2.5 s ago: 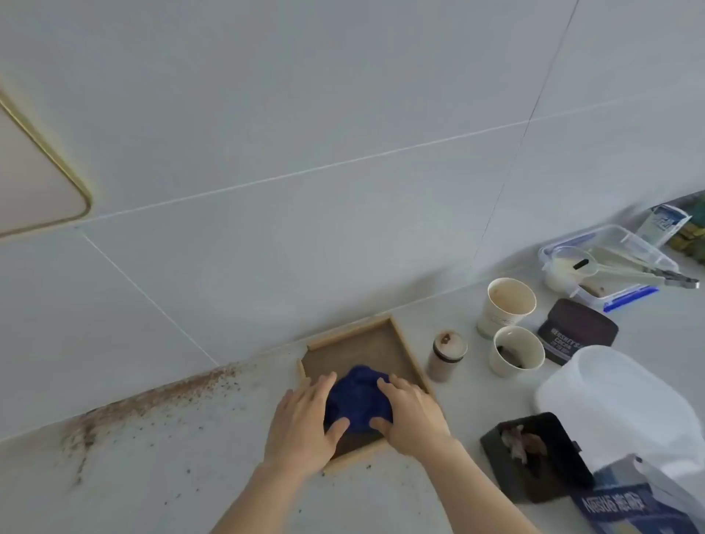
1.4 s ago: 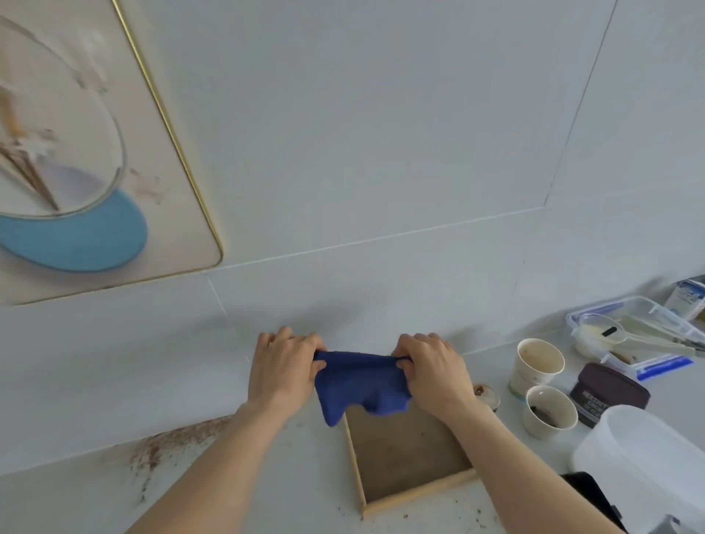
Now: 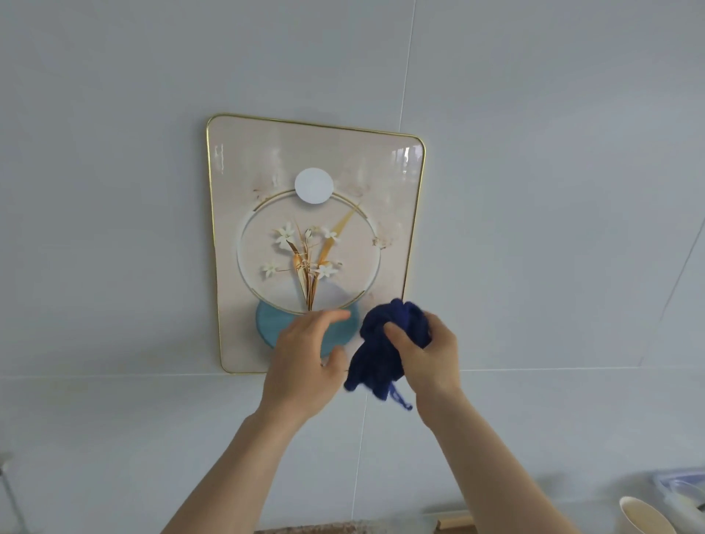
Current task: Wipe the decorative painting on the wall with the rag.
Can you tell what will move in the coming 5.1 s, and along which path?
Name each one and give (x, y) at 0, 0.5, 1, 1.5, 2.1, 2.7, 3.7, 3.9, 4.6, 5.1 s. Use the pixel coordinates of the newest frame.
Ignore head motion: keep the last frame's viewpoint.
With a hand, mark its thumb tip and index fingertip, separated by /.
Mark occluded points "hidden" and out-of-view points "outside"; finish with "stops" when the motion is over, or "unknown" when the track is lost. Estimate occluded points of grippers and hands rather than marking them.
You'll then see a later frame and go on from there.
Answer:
dark blue rag: (384, 347) (375, 304) (379, 309) (393, 302) (387, 333) (390, 238) (397, 266) (392, 264) (376, 187) (370, 161)
left hand: (336, 345)/(348, 312) (340, 315)/(344, 252) (343, 319)/(343, 252) (356, 309)/(345, 252) (353, 293)/(347, 253) (351, 289)/(345, 251) (350, 288)/(344, 248) (350, 288)/(343, 242) (354, 287)/(324, 208) (356, 286)/(324, 207)
right hand: (391, 329)/(401, 315) (381, 315)/(368, 292) (385, 324)/(369, 313) (395, 316)/(384, 304) (393, 352)/(376, 335) (385, 253)/(376, 241) (402, 281)/(385, 267) (398, 274)/(384, 260) (377, 195)/(366, 183) (359, 175)/(351, 160)

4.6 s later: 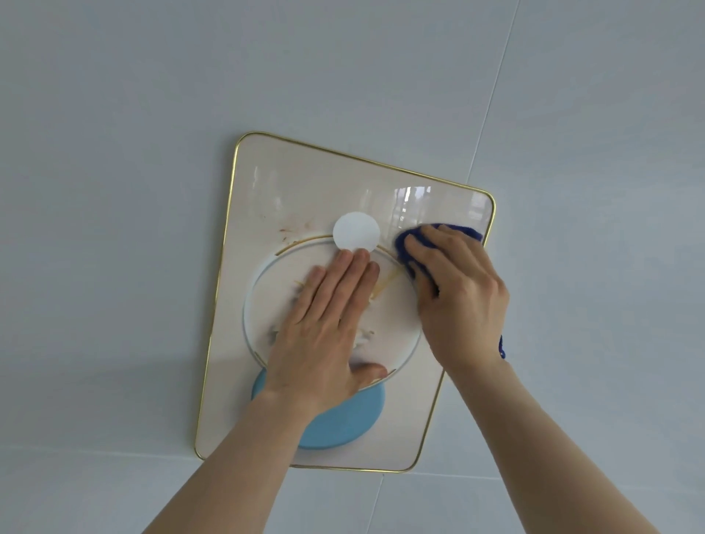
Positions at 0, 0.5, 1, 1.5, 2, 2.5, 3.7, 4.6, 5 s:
dark blue rag: (432, 246) (431, 214) (431, 268) (443, 297) (442, 299) (356, 251) (301, 204) (362, 306) (387, 451)
left hand: (386, 365)/(363, 262) (388, 365)/(364, 261) (382, 363)/(365, 265) (384, 365)/(381, 268) (316, 319)/(241, 210) (315, 316)/(238, 212) (313, 316)/(238, 214) (310, 324)/(239, 211) (308, 347)/(291, 256)
right hand: (432, 255)/(421, 239) (414, 228)/(407, 210) (422, 290)/(412, 271) (435, 317)/(425, 297) (436, 323)/(427, 304) (347, 269)/(340, 246) (287, 232)/(267, 217) (355, 348)/(325, 326) (362, 406)/(356, 374)

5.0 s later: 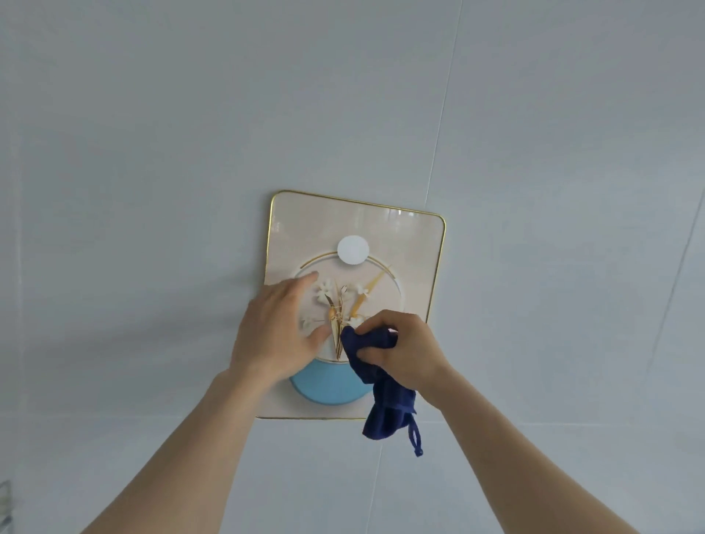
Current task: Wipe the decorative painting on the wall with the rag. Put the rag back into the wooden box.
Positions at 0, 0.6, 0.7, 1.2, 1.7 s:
dark blue rag: (382, 380) (460, 454) (486, 456) (574, 498) outside
left hand: (330, 323)/(314, 268) (446, 402)/(439, 408) (469, 408)/(459, 412) (529, 465)/(525, 466) outside
right hand: (365, 356)/(360, 337) (472, 435)/(454, 418) (497, 451)/(484, 429) (588, 489)/(587, 483) outside

